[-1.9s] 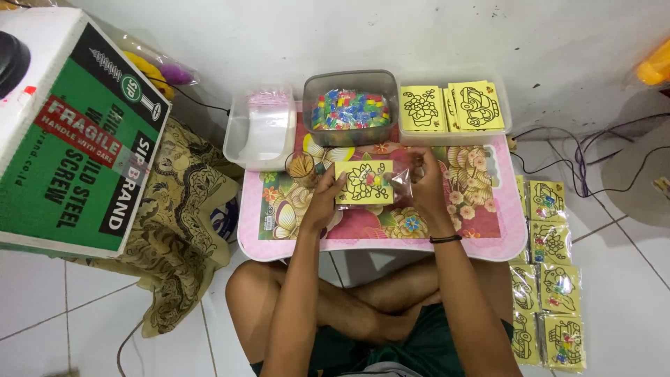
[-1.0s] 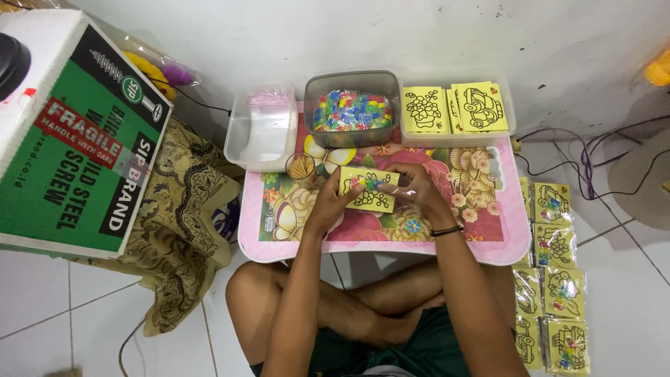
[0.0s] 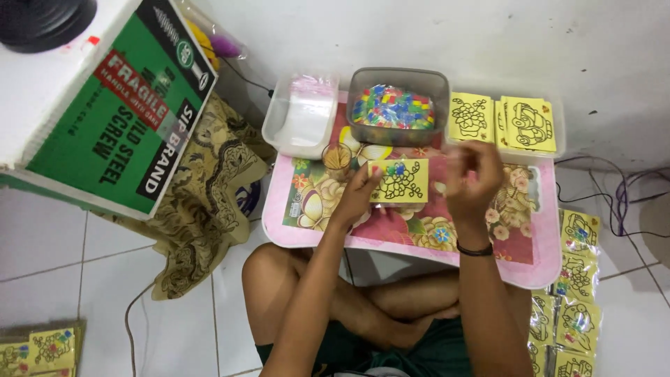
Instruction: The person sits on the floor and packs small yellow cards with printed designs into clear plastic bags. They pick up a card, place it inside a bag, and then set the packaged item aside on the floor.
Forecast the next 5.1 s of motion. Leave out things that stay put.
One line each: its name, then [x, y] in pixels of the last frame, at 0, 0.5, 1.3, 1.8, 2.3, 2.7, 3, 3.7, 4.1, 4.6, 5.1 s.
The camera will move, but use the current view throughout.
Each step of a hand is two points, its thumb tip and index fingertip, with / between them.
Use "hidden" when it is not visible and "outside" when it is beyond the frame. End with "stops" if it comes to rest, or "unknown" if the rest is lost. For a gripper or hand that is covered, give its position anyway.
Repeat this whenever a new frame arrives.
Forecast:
wooden toothpick: hidden hidden [361, 140] [453, 182] [429, 182] [413, 187] hidden hidden hidden hidden hidden
left hand: [378, 173]/[383, 160] [369, 182]/[377, 164] [375, 172]/[382, 161] [372, 164]/[379, 158] [373, 165]/[380, 161] [370, 164]/[374, 157] [389, 184]/[384, 166] [390, 183]/[385, 163] [388, 182]/[383, 163] stops
right hand: [454, 148]/[456, 147] [351, 166]/[344, 161] [368, 142]/[367, 135] [468, 183]/[471, 179] [418, 186]/[423, 177] [415, 190]/[418, 181] [409, 192]/[412, 184] [413, 189]/[416, 183] [414, 187]/[417, 182] [427, 182]/[407, 185] [436, 180]/[414, 180]

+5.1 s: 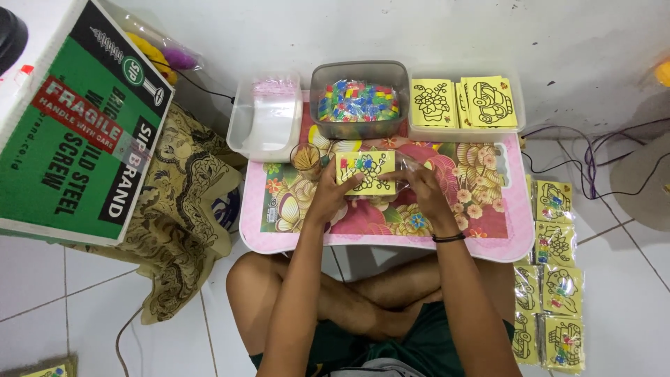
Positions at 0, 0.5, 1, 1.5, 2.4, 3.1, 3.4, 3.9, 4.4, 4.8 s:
yellow flower card in clear plastic bag: [366, 173] [366, 173] [369, 166] [378, 190] [380, 193] [379, 194] [377, 193] [383, 191] [381, 190] [421, 186]
small multicolored packet: [359, 163] [360, 164] [359, 159] [382, 196] [382, 200] [380, 200] [378, 199] [386, 198] [382, 196] [424, 193]
right hand: [408, 170]/[388, 173] [407, 172]/[399, 189] [395, 171]/[422, 141] [398, 169]/[422, 135] [392, 172]/[394, 161] [396, 168]/[397, 157] [390, 174]/[395, 162] [397, 168]/[402, 169] [394, 175]/[403, 146] [439, 174]/[448, 155]

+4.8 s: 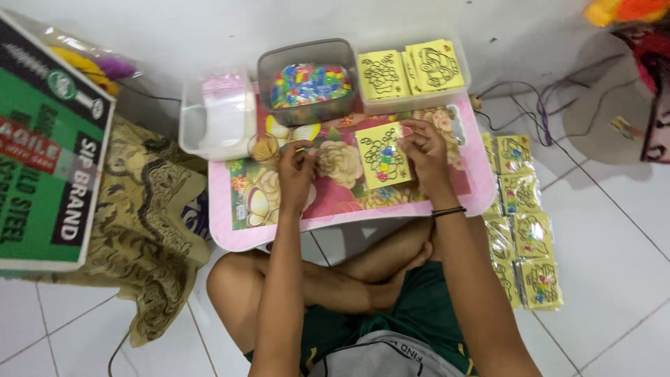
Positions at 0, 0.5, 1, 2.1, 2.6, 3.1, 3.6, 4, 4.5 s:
yellow flower card in clear plastic bag: [383, 155] [558, 183] [552, 247] [521, 145] stops
small multicolored packet: [386, 161] [553, 191] [547, 253] [518, 151] hidden hidden hidden hidden hidden
left hand: [313, 150]/[313, 144] [322, 152]/[322, 148] [323, 154]/[325, 151] [321, 150]/[322, 146] [322, 151]/[323, 146] [326, 151]/[328, 147] [327, 154]/[329, 149] [327, 157]/[328, 148] [330, 160]/[327, 145]
right hand: [397, 141]/[403, 121] [584, 177]/[583, 175] [567, 240]/[564, 243] [535, 153]/[540, 138] [524, 161]/[525, 155] [519, 169]/[523, 158] [400, 88]/[400, 77] [227, 97]/[213, 105] [243, 122]/[246, 115]

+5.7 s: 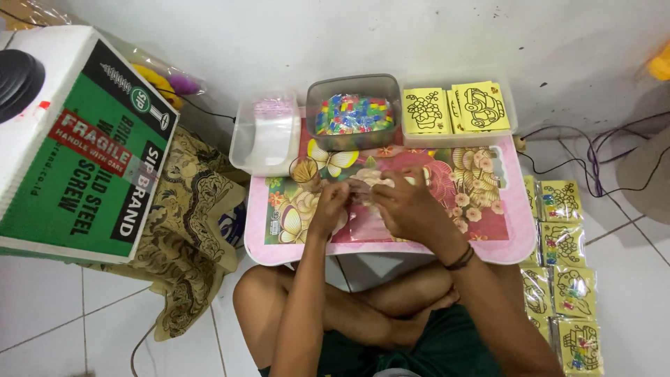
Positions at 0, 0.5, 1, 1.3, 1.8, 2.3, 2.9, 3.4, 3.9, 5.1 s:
clear plastic bag: [361, 195] [369, 196] [374, 187] [376, 188] [383, 189] [387, 185] [378, 194] [371, 190] [370, 190] [368, 209]
yellow flower card: [425, 111] [425, 111] [425, 111] [425, 111] [425, 111] [425, 111] [425, 111] [425, 111] [457, 100] [414, 155]
left hand: [349, 184]/[369, 187] [354, 185]/[361, 191] [369, 185]/[377, 188] [369, 185]/[374, 192] [371, 182]/[374, 196] [377, 190]/[372, 196] [374, 192]/[371, 194] [371, 188]/[370, 192] [368, 190]/[366, 193] [369, 198]/[368, 198]
right hand: [379, 203]/[373, 200] [380, 187]/[371, 165] [386, 178]/[387, 173] [391, 178]/[391, 170] [400, 168]/[399, 174] [424, 147]/[415, 168] [454, 113]/[454, 119] [432, 132]/[423, 112] [473, 104]/[461, 95] [438, 164]/[449, 142]

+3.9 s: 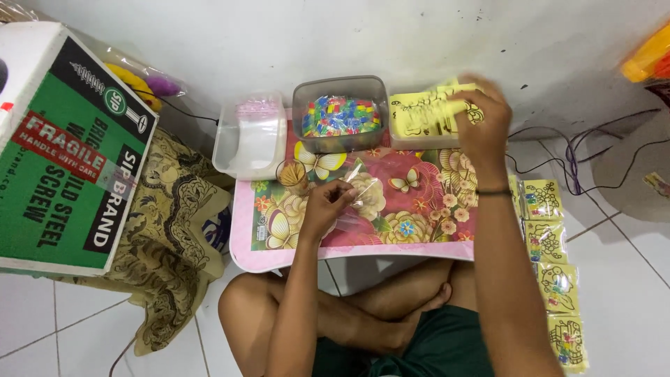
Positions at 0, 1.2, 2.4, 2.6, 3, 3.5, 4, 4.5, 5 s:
clear plastic bag: [359, 193] [358, 212] [361, 216] [361, 217] [365, 212] [368, 213] [377, 200] [378, 169] [377, 181]
yellow flower card: [442, 102] [401, 157] [394, 175] [390, 182] [375, 199] [365, 214] [373, 203] [372, 170] [371, 181]
left hand: [358, 192]/[355, 196] [358, 200]/[357, 201] [358, 201]/[360, 207] [361, 202]/[361, 210] [365, 203]/[360, 208] [367, 203]/[364, 206] [357, 189]/[358, 202] [358, 190]/[360, 195] [361, 193]/[361, 194]
right hand: [457, 106]/[446, 97] [425, 165]/[435, 144] [418, 170]/[422, 152] [411, 173]/[411, 158] [404, 183]/[397, 178] [391, 203]/[387, 201] [399, 187]/[397, 181] [416, 167]/[412, 166] [400, 182]/[400, 173]

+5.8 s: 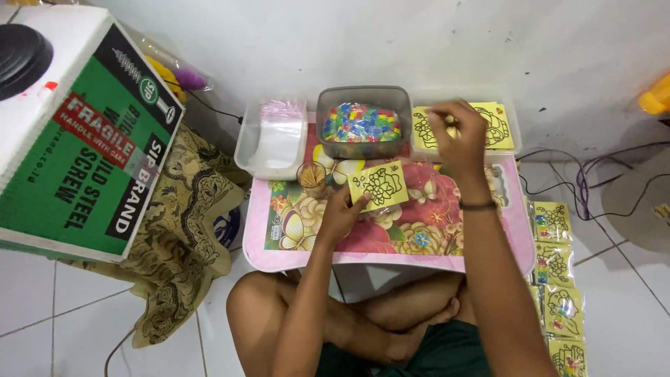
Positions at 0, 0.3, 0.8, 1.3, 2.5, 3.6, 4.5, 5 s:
clear plastic bag: [384, 184] [385, 188] [386, 186] [382, 184] [389, 196] [386, 196] [385, 207] [389, 208]
yellow flower card: [379, 185] [379, 189] [380, 187] [377, 185] [381, 197] [379, 197] [380, 206] [383, 207]
small multicolored packet: hidden hidden [378, 114] [386, 115] [426, 193] [395, 196] [377, 203] [367, 198]
left hand: [368, 197]/[367, 200] [371, 197]/[368, 201] [371, 197]/[369, 201] [369, 195]/[368, 202] [371, 202]/[371, 204] [371, 201]/[375, 203] [370, 205]/[366, 216] [365, 198]/[366, 216]
right hand: [427, 114]/[426, 112] [388, 117]/[384, 112] [384, 116]/[383, 113] [394, 112]/[387, 113] [440, 198]/[440, 180] [401, 198]/[419, 167] [392, 210]/[394, 204] [389, 200]/[397, 202]

